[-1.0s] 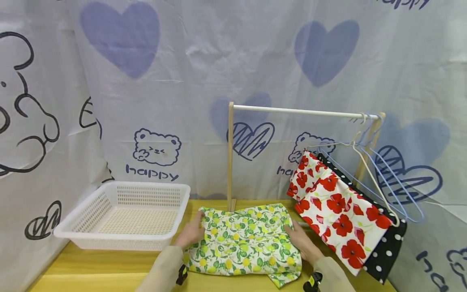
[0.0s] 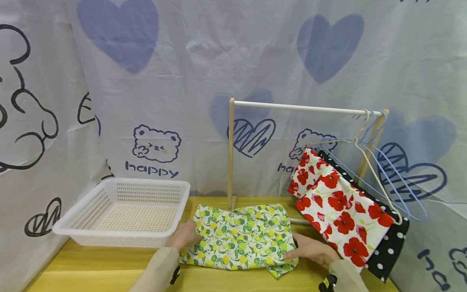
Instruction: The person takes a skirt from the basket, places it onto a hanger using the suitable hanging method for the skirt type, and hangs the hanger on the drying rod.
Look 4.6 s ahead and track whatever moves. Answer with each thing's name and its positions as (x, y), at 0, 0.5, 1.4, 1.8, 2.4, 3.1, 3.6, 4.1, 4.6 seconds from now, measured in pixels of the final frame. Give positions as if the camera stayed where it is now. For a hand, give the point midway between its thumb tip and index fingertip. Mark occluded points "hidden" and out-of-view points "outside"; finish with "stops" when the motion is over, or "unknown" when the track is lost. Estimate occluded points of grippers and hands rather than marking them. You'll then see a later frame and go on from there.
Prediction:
lemon-print skirt: (241, 238) (242, 229) (244, 240) (245, 237) (246, 240) (244, 248) (244, 248) (244, 249) (245, 253)
left hand: (198, 225) (203, 206) (200, 231) (201, 213) (202, 203) (201, 216) (201, 205) (213, 210) (210, 216)
right hand: (276, 236) (280, 213) (278, 234) (280, 225) (282, 223) (277, 219) (280, 218) (279, 207) (283, 209)

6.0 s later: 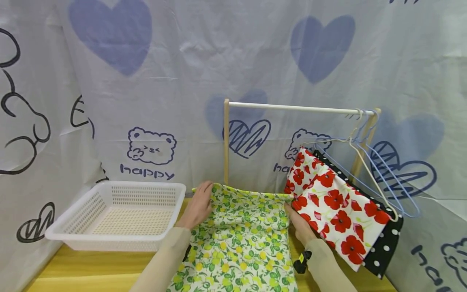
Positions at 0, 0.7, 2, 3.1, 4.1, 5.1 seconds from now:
lemon-print skirt: (241, 243) (241, 251) (240, 252) (245, 253) stops
left hand: (212, 188) (218, 213) (209, 222) (221, 221) (238, 238) (241, 247)
right hand: (282, 201) (282, 207) (271, 209) (287, 197) (360, 157) (379, 158)

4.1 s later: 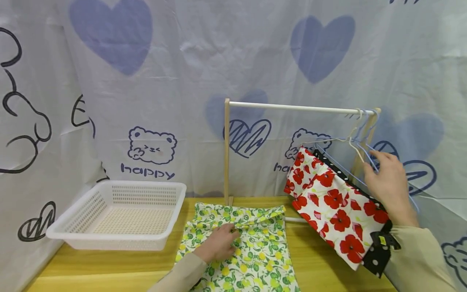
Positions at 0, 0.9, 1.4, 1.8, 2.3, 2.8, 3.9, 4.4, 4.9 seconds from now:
light blue wire hanger: (371, 161) (371, 154) (377, 153) (382, 152) (383, 160) (394, 167) (368, 148) (319, 144) (290, 152)
left hand: (238, 238) (241, 246) stops
right hand: (360, 156) (379, 158) unknown

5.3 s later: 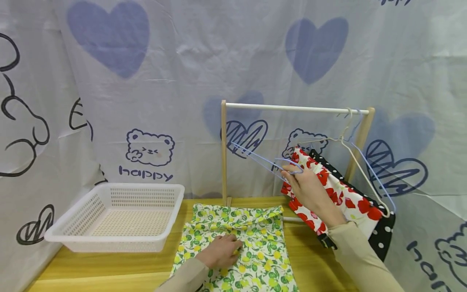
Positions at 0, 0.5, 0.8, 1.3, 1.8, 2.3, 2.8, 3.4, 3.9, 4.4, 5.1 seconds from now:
lemon-print skirt: (244, 252) (244, 252) (244, 252) (244, 252) (232, 247) (222, 237) (215, 233) (229, 242) (232, 242) (241, 255) (239, 252)
light blue wire hanger: (277, 170) (286, 195) (289, 206) (293, 215) (291, 219) (293, 219) (293, 219) (286, 224) (285, 225) (279, 226) (267, 226)
left hand: (240, 248) (246, 257) (248, 258) (265, 270) (265, 278) (254, 227) (240, 211) (265, 251) (273, 261) (250, 228) (247, 217)
right hand: (277, 171) (285, 190) (289, 197) (289, 208) (288, 210) (291, 206) (290, 207) (280, 207) (277, 208) (271, 212) (259, 216)

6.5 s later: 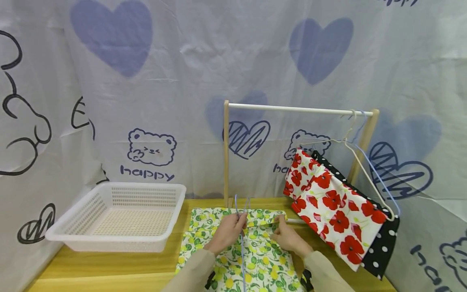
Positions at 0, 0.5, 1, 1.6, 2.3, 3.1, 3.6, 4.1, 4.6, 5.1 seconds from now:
lemon-print skirt: (237, 253) (243, 247) (237, 243) (239, 237) (239, 237) (246, 232) (244, 232) (243, 232) (241, 228) (249, 229)
light blue wire hanger: (242, 227) (237, 220) (241, 202) (237, 197) (239, 201) (237, 197) (236, 194) (237, 198) (234, 187) (244, 179)
left hand: (245, 217) (242, 210) (249, 190) (244, 185) (251, 188) (249, 183) (246, 181) (248, 185) (244, 173) (249, 163)
right hand: (268, 221) (270, 204) (265, 191) (278, 188) (274, 187) (275, 185) (278, 186) (275, 184) (272, 181) (252, 203)

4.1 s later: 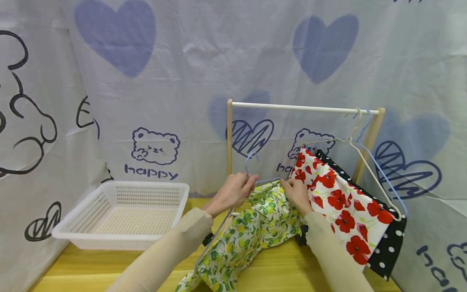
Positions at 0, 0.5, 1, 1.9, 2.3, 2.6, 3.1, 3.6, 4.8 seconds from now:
lemon-print skirt: (247, 231) (245, 227) (253, 228) (254, 224) (247, 235) (255, 233) (255, 234) (264, 231) (308, 218)
light blue wire hanger: (241, 197) (238, 186) (248, 178) (249, 178) (260, 183) (262, 182) (264, 182) (269, 182) (326, 162)
left hand: (252, 184) (248, 172) (253, 162) (251, 161) (264, 166) (266, 166) (266, 167) (262, 164) (229, 170)
right hand: (279, 184) (276, 180) (256, 202) (259, 205) (257, 196) (261, 196) (265, 198) (277, 198) (328, 177)

